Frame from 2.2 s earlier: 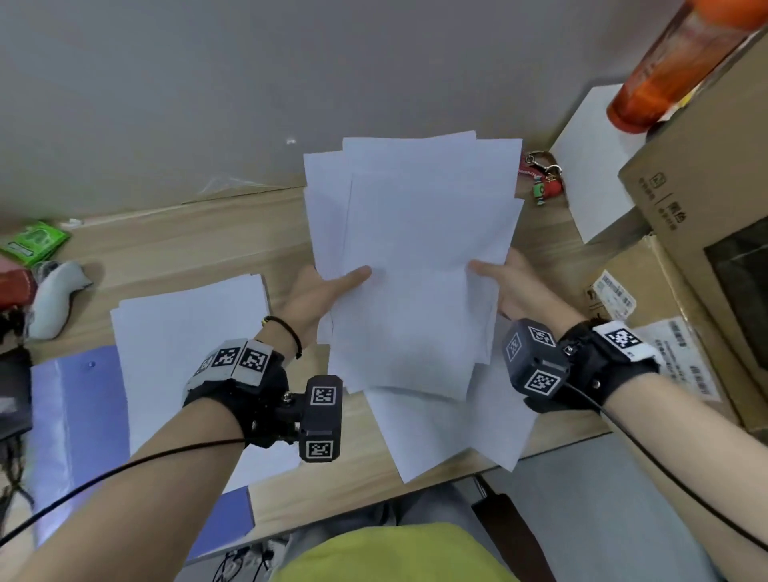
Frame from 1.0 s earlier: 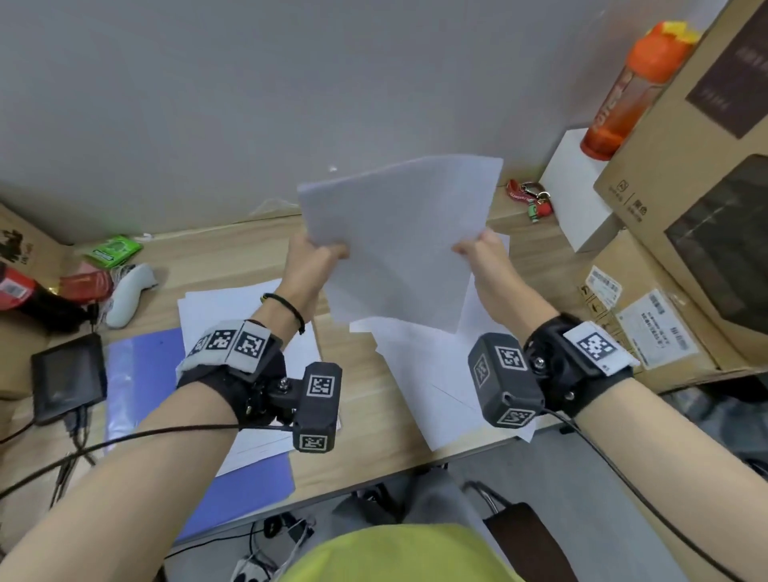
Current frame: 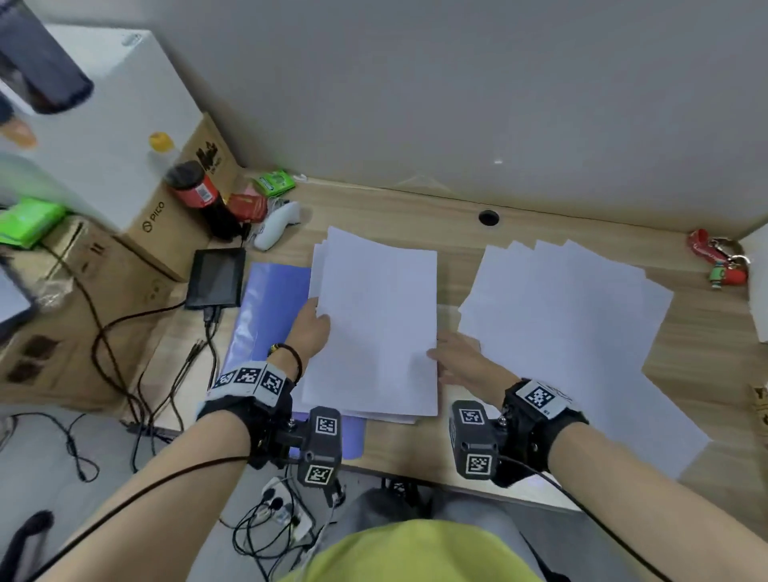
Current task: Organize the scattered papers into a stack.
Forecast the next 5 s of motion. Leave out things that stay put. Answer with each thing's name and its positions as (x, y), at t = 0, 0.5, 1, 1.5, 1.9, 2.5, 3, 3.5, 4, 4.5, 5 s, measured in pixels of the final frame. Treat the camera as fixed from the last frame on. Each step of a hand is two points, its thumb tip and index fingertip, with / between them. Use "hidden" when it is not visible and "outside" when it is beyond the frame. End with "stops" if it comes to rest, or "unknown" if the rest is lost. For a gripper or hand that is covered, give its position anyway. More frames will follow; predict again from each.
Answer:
bunch of loose white sheets: (574, 342) (574, 342) (574, 342) (569, 349) (566, 352) (567, 358) (627, 337) (604, 330) (635, 353) (585, 368) (545, 369)
left hand: (327, 319)/(334, 304) (330, 330)/(320, 320) (450, 321)/(453, 312) (484, 351)/(482, 339) (483, 360)/(484, 353) (516, 369)/(507, 366) (507, 322)/(499, 303) (538, 329)/(527, 314) (512, 339)/(523, 321) (472, 322)/(479, 308) (480, 337)/(478, 341)
right hand: (428, 355)/(422, 342) (429, 355)/(418, 354) (590, 378)/(581, 366) (599, 408)/(596, 402) (619, 420)/(627, 414) (584, 412)/(580, 415) (677, 389)/(672, 387) (638, 375)/(636, 373) (717, 436)/(707, 422) (655, 391)/(641, 379) (593, 365)/(616, 360)

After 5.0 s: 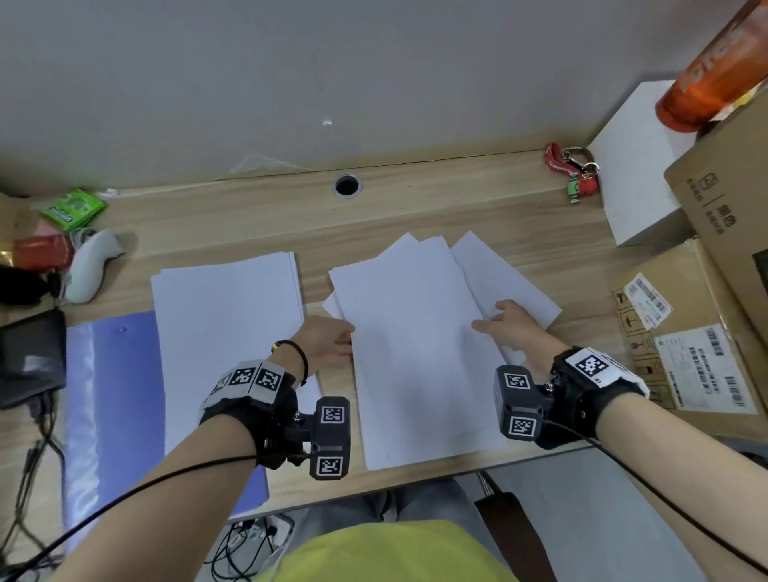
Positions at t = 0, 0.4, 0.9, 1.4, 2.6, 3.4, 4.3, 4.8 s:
stack of white paper: (230, 342) (230, 342) (230, 342) (230, 342) (230, 342) (230, 342) (230, 342) (249, 355)
bunch of loose white sheets: (422, 348) (411, 362) (480, 336) (466, 345) (397, 224) (414, 288) (326, 410) hidden
left hand: (355, 331)/(359, 333) (362, 341)/(357, 328) (375, 301)/(377, 285) (410, 332)/(403, 316) (338, 273)/(322, 243) (348, 265)/(347, 251) (267, 359)/(275, 347) (163, 335)/(145, 309)
right hand: (472, 321)/(496, 304) (453, 345)/(472, 334) (540, 360)/(545, 365) (510, 351)/(522, 351) (436, 281)/(443, 237) (487, 314)/(478, 277) (381, 368)/(379, 348) (278, 346)/(277, 312)

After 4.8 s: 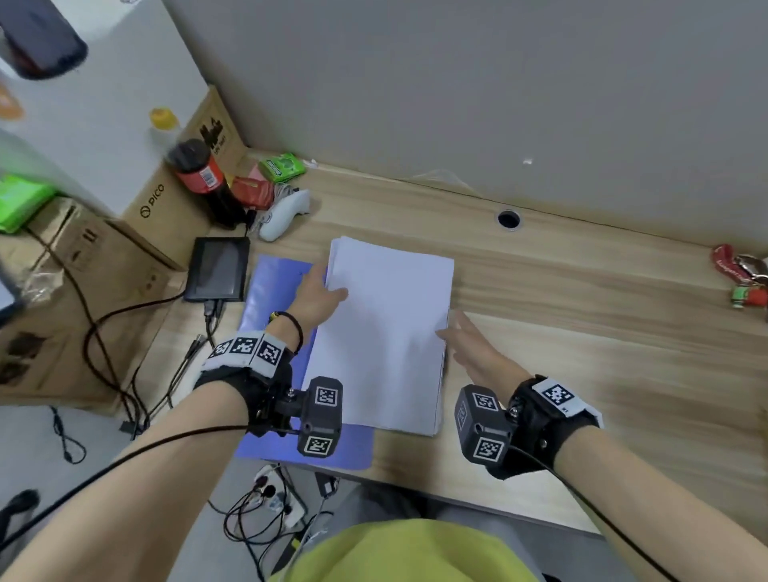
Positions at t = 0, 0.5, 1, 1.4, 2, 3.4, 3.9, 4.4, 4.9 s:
stack of white paper: (384, 334) (383, 336) (381, 338) (391, 343) (473, 325) (535, 306) (563, 285) (554, 299) (558, 306)
left hand: (345, 288)/(333, 263) (355, 279)/(325, 250) (353, 281)/(319, 248) (362, 310)/(359, 294) (433, 312)/(432, 287) (497, 314)/(509, 294) (521, 298)/(527, 277) (521, 311)/(538, 287) (531, 307)/(542, 284)
right hand: (438, 334)/(438, 305) (446, 338)/(438, 316) (448, 349)/(444, 328) (446, 359)/(440, 341) (530, 355)/(519, 346) (627, 335)/(621, 317) (665, 317)/(661, 301) (650, 328)/(637, 300) (656, 337)/(659, 326)

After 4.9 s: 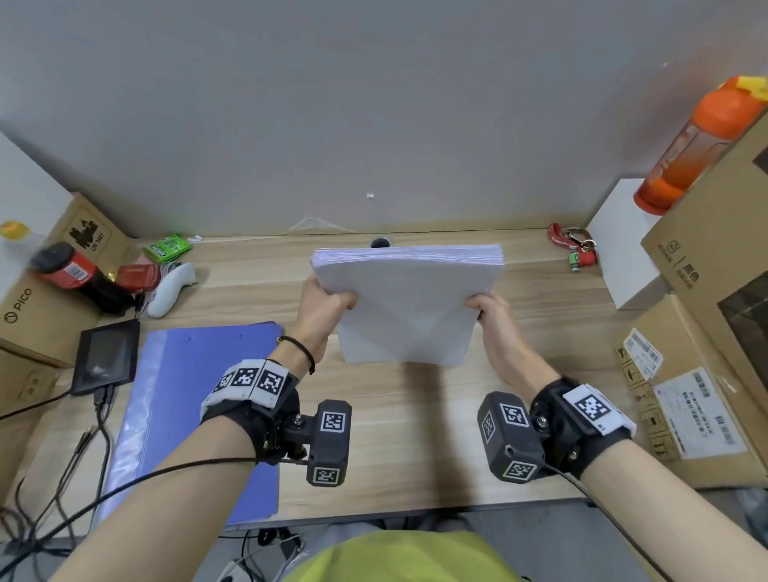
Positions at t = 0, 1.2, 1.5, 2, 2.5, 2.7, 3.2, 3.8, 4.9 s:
stack of white paper: (407, 304) (422, 300) (430, 263) (423, 294) (451, 288) (451, 285) (409, 331) (424, 255) (424, 307)
left hand: (351, 306)/(357, 285) (365, 302)/(367, 281) (368, 263)/(366, 244) (372, 306)/(376, 294) (357, 294)/(357, 290) (374, 301)/(378, 294) (359, 354)/(357, 342) (356, 289)/(344, 266) (349, 332)/(354, 306)
right hand: (471, 305)/(462, 295) (484, 295)/(481, 290) (495, 252)/(483, 240) (470, 293)/(464, 295) (505, 276)/(499, 275) (500, 294)/(495, 293) (501, 340)/(492, 342) (504, 276)/(497, 256) (497, 309)/(491, 290)

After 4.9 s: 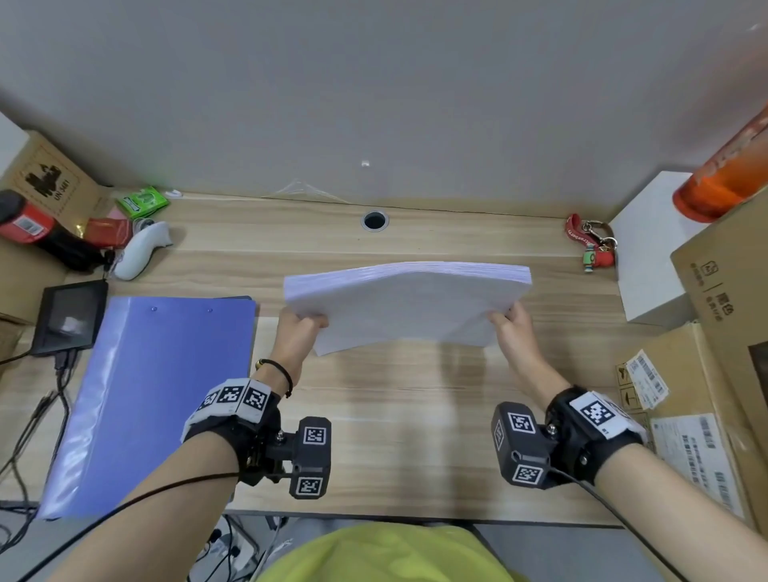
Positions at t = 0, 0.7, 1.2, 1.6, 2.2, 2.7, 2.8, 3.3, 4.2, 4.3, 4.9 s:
stack of white paper: (408, 306) (408, 291) (402, 315) (367, 304) (398, 265) (410, 255) (403, 269) (423, 254) (419, 294) (425, 297) (439, 307)
left hand: (321, 325)/(328, 298) (321, 315)/(328, 290) (309, 324)/(319, 310) (283, 340)/(296, 326) (335, 329)/(339, 305) (301, 301)/(318, 276) (308, 291)/(322, 269) (362, 281)/(367, 255) (346, 310)/(366, 289) (346, 320)/(370, 296) (390, 323)/(396, 309)
right hand: (490, 316)/(486, 293) (495, 316)/(495, 294) (492, 307)/(483, 303) (509, 274)/(450, 285) (428, 335)/(426, 308) (446, 312)/(443, 288) (446, 316)/(439, 295) (471, 308)/(473, 275) (470, 327)/(472, 295) (465, 335)/(473, 306) (496, 333)/(486, 328)

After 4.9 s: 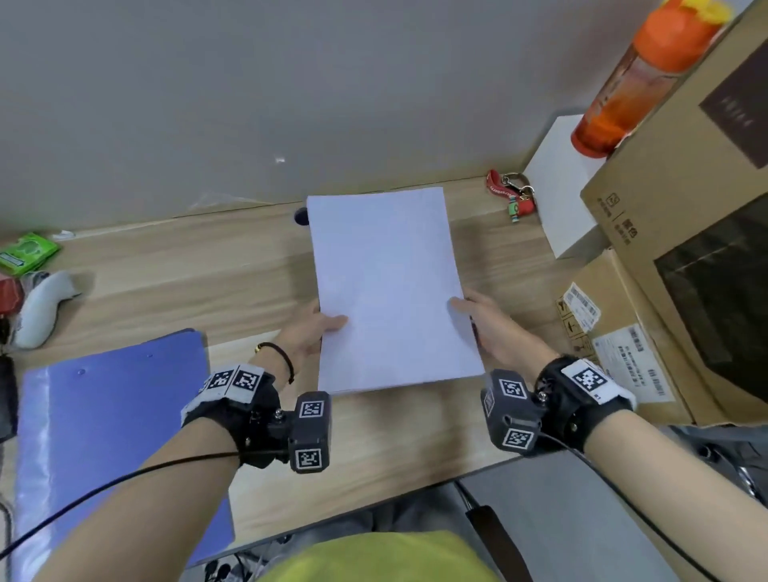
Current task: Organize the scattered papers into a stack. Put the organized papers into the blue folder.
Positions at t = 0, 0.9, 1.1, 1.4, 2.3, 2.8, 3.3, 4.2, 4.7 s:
stack of white paper: (390, 290) (455, 275) (451, 258) (450, 242) stops
blue folder: (120, 450) (120, 450) (120, 450) (120, 450) (120, 450) (160, 447) (265, 388) (270, 351) (274, 354)
left hand: (346, 319)/(349, 303) (395, 300)/(388, 294) (337, 314)/(344, 309) (316, 333)/(324, 334) (211, 381)/(218, 368) (44, 507)/outside (192, 394)/(188, 393) (177, 306)/(203, 286) (134, 403)/(112, 358)
right hand: (448, 301)/(438, 299) (487, 329)/(483, 325) (477, 313)/(472, 308) (466, 301)/(464, 299) (375, 373)/(367, 375) (226, 416)/(215, 417) (323, 364)/(314, 367) (206, 318)/(182, 307) (345, 368)/(332, 355)

